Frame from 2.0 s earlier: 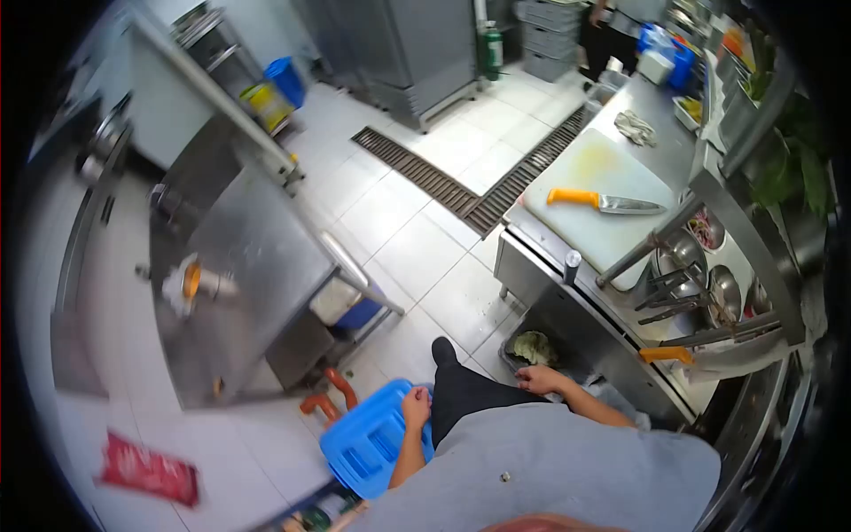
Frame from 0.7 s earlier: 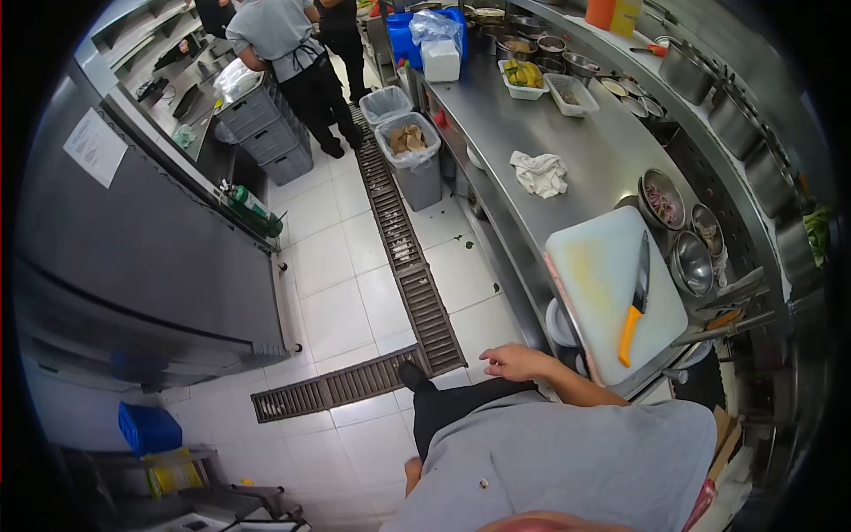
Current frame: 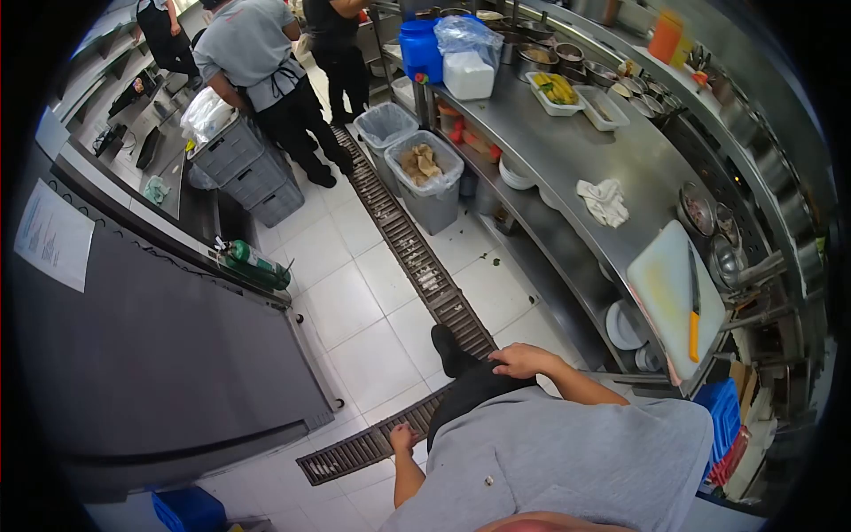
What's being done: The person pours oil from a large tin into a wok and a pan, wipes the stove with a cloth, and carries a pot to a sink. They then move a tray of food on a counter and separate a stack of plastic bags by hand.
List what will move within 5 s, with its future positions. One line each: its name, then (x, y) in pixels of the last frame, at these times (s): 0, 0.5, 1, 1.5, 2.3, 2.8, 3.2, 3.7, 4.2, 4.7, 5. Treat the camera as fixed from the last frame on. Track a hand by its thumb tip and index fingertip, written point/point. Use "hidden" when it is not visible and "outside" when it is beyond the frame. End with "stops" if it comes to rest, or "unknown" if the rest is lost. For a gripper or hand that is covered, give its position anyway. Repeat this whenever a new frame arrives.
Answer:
left hand: (407, 421)/(409, 425) (342, 386)/(345, 390) (293, 330)/(297, 335) (267, 272)/(269, 277) (266, 247)/(268, 252) (228, 204)/(231, 209) (238, 210)/(239, 218) (256, 192)/(257, 197) (300, 210)/(300, 212) (365, 244)/(359, 238) (471, 267)/(469, 265)
right hand: (497, 372)/(492, 359) (380, 252)/(379, 241) (314, 232)/(318, 226) (303, 192)/(308, 188) (270, 151)/(274, 150) (249, 143)/(253, 142) (257, 148)/(263, 147) (284, 162)/(292, 163) (310, 245)/(321, 249) (408, 318)/(420, 325) (428, 402)/(428, 410)

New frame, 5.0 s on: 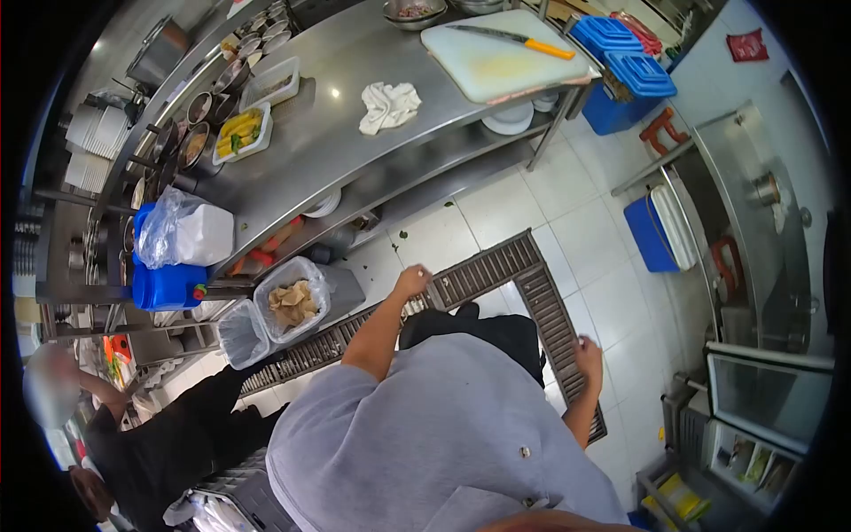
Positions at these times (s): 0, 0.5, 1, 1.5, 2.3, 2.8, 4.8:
green vegetable leaf: (235, 142) (235, 142) (234, 142) (237, 144) (260, 277) hidden hidden
left hand: (431, 275)/(426, 276) (284, 152)/(282, 160) (255, 135)/(246, 146) (235, 149)/(233, 152) (261, 280)/(259, 283) (156, 247)/(152, 252) unknown
right hand: (572, 342)/(578, 341) (591, 245)/(594, 237) (501, 213)/(504, 208) (486, 176)/(490, 168) (436, 186)/(433, 182) (204, 217)/(198, 216) unknown

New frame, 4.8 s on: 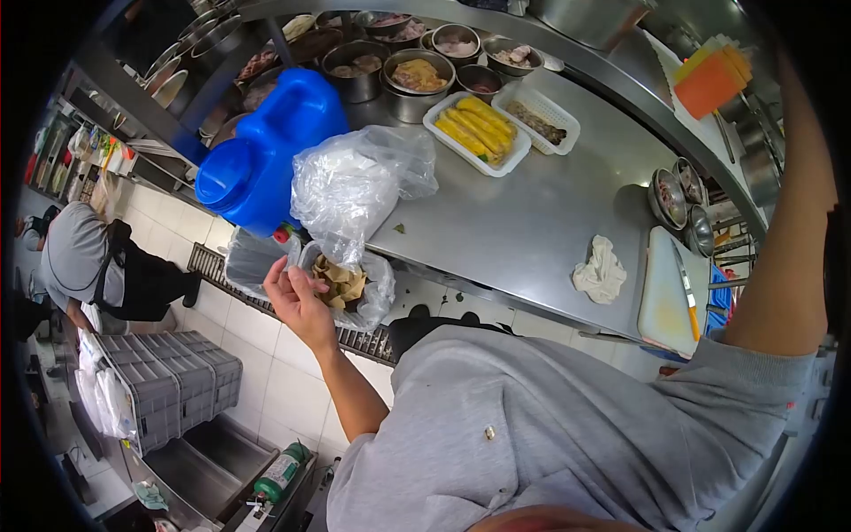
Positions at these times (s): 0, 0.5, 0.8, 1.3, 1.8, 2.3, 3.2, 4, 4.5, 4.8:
plastic pack of paper towels: hidden hidden hidden hidden (479, 158) (372, 200) (379, 257) (443, 253) (468, 219) (465, 217)
loose stack of white paper towels: hidden hidden hidden hidden (642, 177) (691, 170) outside outside outside outside

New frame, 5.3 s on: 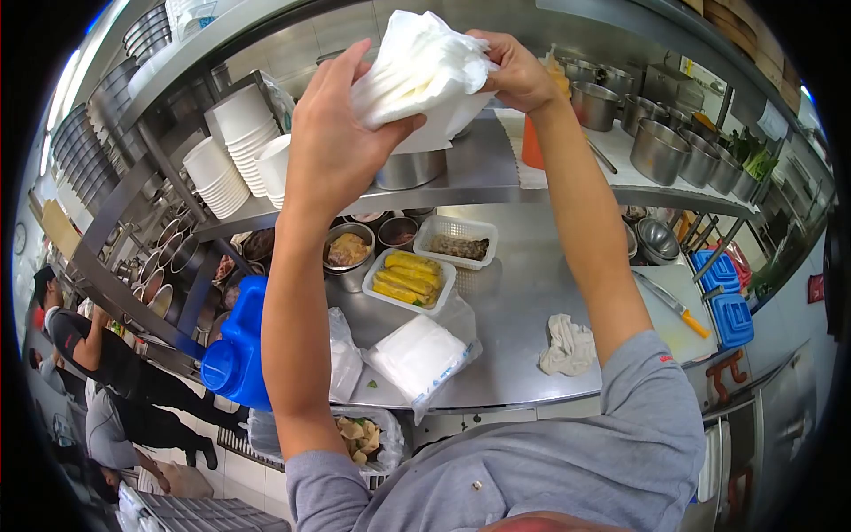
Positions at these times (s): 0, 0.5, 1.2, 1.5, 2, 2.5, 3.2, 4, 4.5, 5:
loose stack of white paper towels: (420, 77) (419, 95) (329, 164) (330, 196) (254, 187) (299, 176) (290, 186) (327, 161) (339, 112) (409, 92)
left hand: (415, 118)/(372, 47) (368, 115)/(356, 95) (244, 207)/(230, 186) (255, 213)/(252, 187) (286, 195)/(310, 176) (330, 183)/(358, 167) (325, 193)/(350, 174) (362, 175)/(390, 163) (369, 113)/(397, 111) (407, 140)/(416, 145)
right hand: (472, 85)/(451, 61) (495, 63)/(466, 43) (398, 89)/(373, 89) (382, 147)/(350, 149) (422, 316)/(388, 291) (374, 197)/(379, 175) (347, 184)/(353, 170) (372, 124)/(374, 102) (390, 78)/(397, 36) (414, 45)/(410, 27)

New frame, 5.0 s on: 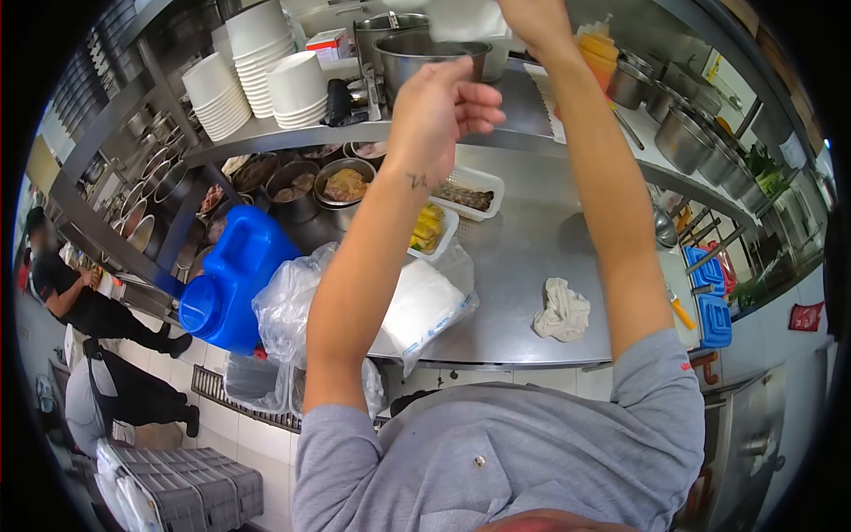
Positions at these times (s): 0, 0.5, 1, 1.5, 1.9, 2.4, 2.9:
plastic pack of paper towels: (424, 305) (424, 305) (414, 304) (426, 306) (421, 317) (432, 328) (429, 322)
loose stack of white paper towels: (465, 19) (417, 41) hidden hidden hidden hidden hidden
left hand: (462, 62)/(467, 71) (415, 194)/(408, 188) (389, 326)/(363, 327) (418, 320)/(400, 321) (389, 338)/(366, 335) (378, 333)/(374, 322) (356, 325)/(362, 324)
right hand: outside (431, 56)/(433, 48) (466, 258)/(462, 257) (454, 277)/(448, 279) (444, 302)/(435, 282) (456, 311)/(440, 290) (458, 287)/(451, 282)

